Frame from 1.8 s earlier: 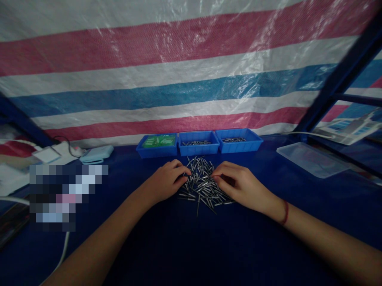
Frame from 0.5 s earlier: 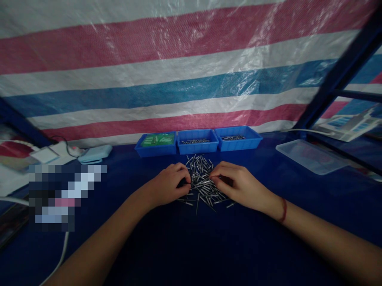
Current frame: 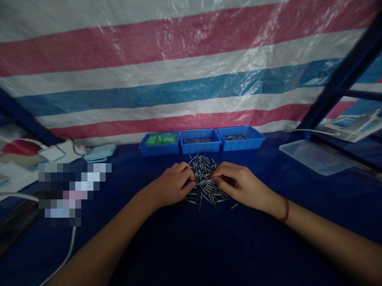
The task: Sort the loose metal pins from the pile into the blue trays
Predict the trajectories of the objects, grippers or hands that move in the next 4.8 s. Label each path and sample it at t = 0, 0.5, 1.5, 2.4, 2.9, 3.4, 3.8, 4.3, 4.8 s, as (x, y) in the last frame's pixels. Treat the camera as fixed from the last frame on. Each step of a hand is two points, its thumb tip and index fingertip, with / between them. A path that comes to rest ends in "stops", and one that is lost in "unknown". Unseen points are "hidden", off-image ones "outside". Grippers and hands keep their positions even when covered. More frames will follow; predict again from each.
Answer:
metal pin: (201, 184) (198, 181) (211, 177) (207, 174) (236, 133) hidden hidden hidden hidden
metal pin: hidden hidden hidden hidden hidden hidden (189, 173) (189, 170) (210, 179)
left hand: (195, 183)/(193, 184) (194, 179)/(191, 181) (213, 181)/(216, 185) (208, 176)/(206, 178) (207, 176)/(206, 171) (184, 172)/(189, 172) (188, 176)/(186, 174) (187, 169)/(186, 171) (206, 177)/(203, 183)
right hand: (218, 179)/(213, 184) (218, 178)/(213, 183) (218, 179)/(214, 178) (215, 180)/(212, 182) (244, 139)/(242, 141) (243, 143)/(242, 140) (227, 161)/(221, 159) (220, 172)/(214, 173) (213, 185)/(209, 186)

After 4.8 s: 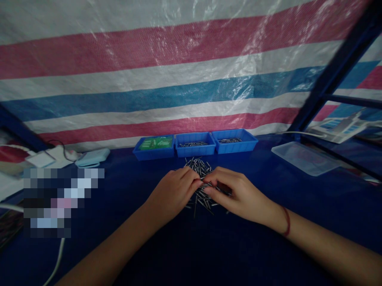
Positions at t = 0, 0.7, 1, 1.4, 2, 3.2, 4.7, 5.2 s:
metal pin: (205, 183) (207, 177) (206, 178) (206, 175) (208, 178) hidden hidden hidden
left hand: (200, 182)/(198, 187) (202, 178)/(204, 179) (199, 177)/(203, 179) (199, 177)/(201, 177) (200, 182)/(204, 184) (182, 188)/(188, 188) (207, 182)/(209, 187) (208, 184)/(210, 190)
right hand: (207, 189)/(204, 191) (209, 179)/(208, 187) (207, 182)/(207, 189) (210, 177)/(211, 180) (215, 181)/(213, 182) (225, 163)/(219, 161) (214, 183)/(209, 182) (214, 183)/(209, 182)

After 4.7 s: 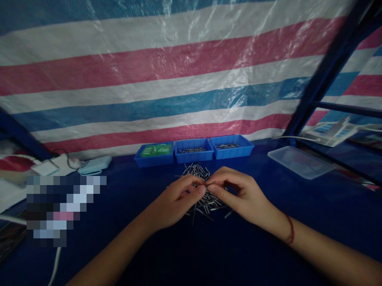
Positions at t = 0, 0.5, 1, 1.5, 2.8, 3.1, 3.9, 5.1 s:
metal pin: (229, 214) (229, 214) (229, 214) (229, 214) (229, 214) (222, 206) (205, 183) (202, 185)
left hand: (204, 187)/(207, 192) (205, 189)/(208, 195) (201, 186)/(202, 186) (200, 185)/(200, 184) (232, 219)/(226, 215) (213, 192)/(214, 195) (206, 187)/(210, 185) (203, 187)/(202, 187)
right hand: (211, 188)/(206, 187) (211, 188)/(206, 187) (211, 185)/(207, 186) (206, 188)/(203, 192) (223, 162)/(220, 163) (218, 169)/(214, 173) (209, 184)/(205, 183) (209, 187)/(206, 189)

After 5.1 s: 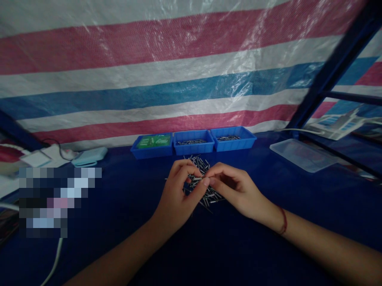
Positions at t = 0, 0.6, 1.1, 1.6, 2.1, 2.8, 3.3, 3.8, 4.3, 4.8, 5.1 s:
metal pin: (202, 178) (235, 126) hidden hidden hidden hidden hidden hidden hidden hidden hidden
metal pin: hidden hidden hidden hidden (187, 173) (197, 170) (197, 171) (199, 171) (198, 173) hidden hidden
left hand: (203, 180)/(202, 180) (190, 172)/(189, 163) (184, 173)/(182, 169) (185, 175)/(189, 171) (185, 173)/(186, 174) (194, 170)/(201, 176) (199, 173)/(205, 175) (199, 175)/(201, 174) (199, 176)/(198, 174) (195, 172)/(187, 154) (182, 162)/(178, 152)
right hand: (210, 180)/(206, 182) (236, 129)/(234, 132) (220, 154)/(218, 152) (213, 164)/(208, 164) (212, 168)/(208, 171) (202, 176)/(198, 173) (204, 174)/(198, 173) (206, 172)/(204, 170) (203, 177)/(199, 175) (239, 133)/(239, 132) (235, 141)/(232, 138)

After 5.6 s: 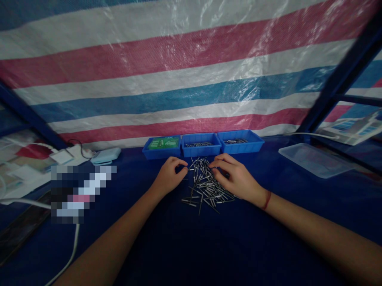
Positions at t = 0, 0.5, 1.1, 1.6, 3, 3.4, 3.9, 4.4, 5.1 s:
metal pin: hidden (192, 164) (208, 173) (208, 172) (237, 132) hidden hidden hidden hidden
left hand: (185, 168)/(188, 166) (190, 166)/(191, 167) (206, 174)/(207, 176) (206, 175)/(208, 176) (202, 171)/(203, 163) (191, 164)/(193, 161) (200, 176)/(201, 173) (200, 177)/(200, 177) (196, 173)/(197, 174)
right hand: (216, 171)/(209, 168) (212, 173)/(206, 167) (208, 182)/(207, 186) (208, 181)/(210, 187) (241, 137)/(239, 139) (242, 144)/(239, 143) (222, 164)/(218, 164) stops

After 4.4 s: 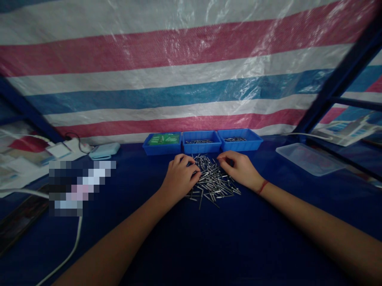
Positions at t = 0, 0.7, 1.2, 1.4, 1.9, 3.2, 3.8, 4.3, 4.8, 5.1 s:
left hand: (200, 173)/(199, 173) (196, 169)/(197, 170) (200, 167)/(204, 171) (204, 168)/(207, 169) (207, 171)/(210, 169) (197, 164)/(199, 167) (196, 165)/(197, 168) (200, 171)/(203, 174) (207, 174)/(209, 170) (209, 174)/(211, 175)
right hand: (221, 161)/(217, 161) (220, 162)/(216, 162) (211, 168)/(209, 168) (211, 168)/(210, 169) (211, 168)/(209, 169) (245, 135)/(245, 138) (216, 177)/(217, 176) (217, 175)/(216, 177) (215, 170)/(213, 173) (213, 171)/(212, 172)

